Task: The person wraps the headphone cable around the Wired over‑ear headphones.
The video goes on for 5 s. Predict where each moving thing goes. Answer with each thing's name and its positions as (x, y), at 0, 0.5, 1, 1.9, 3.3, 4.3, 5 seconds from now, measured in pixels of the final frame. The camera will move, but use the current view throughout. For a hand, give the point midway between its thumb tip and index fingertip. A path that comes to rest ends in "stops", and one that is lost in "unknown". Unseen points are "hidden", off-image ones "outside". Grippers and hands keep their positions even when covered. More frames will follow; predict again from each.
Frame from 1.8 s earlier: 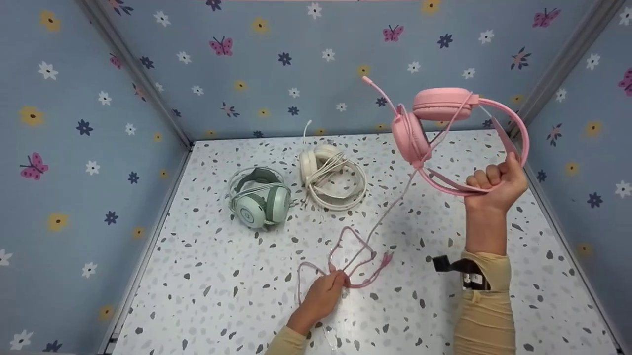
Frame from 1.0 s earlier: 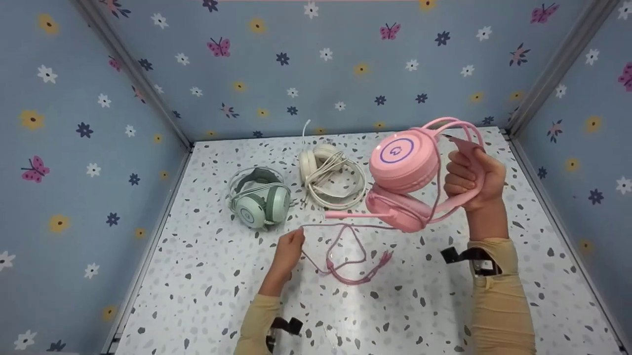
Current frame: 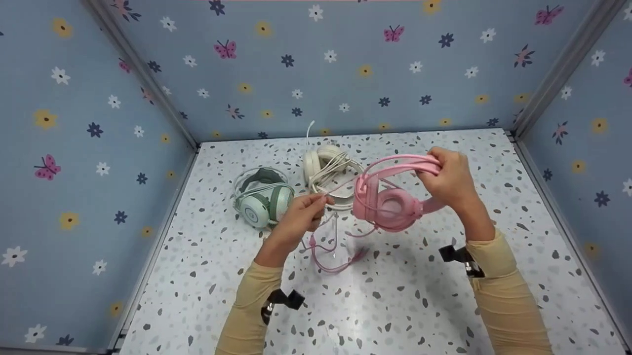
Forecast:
pink wired over-ear headphones: (393, 194) (401, 165) (398, 146) (418, 146) (392, 187) (385, 158) (385, 150)
left hand: (324, 198) (358, 243) (382, 278) (339, 255) (324, 193) (371, 255) (370, 272)
right hand: (416, 166) (433, 157) (443, 145) (462, 148) (410, 158) (431, 146) (433, 148)

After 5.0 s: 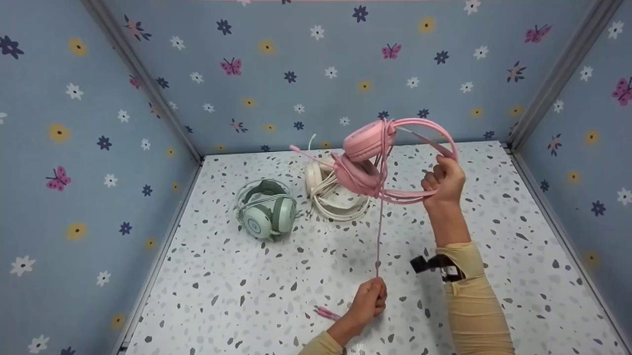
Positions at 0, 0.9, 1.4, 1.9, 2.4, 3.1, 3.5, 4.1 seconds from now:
pink wired over-ear headphones: (385, 161) (388, 253) (374, 209) (366, 203) (360, 200) (365, 209) (366, 220) (400, 196)
left hand: (372, 282) (325, 224) (312, 208) (334, 217) (342, 214) (324, 213) (336, 217) (366, 202)
right hand: (431, 158) (401, 192) (382, 176) (389, 175) (379, 205) (369, 239) (358, 254) (393, 239)

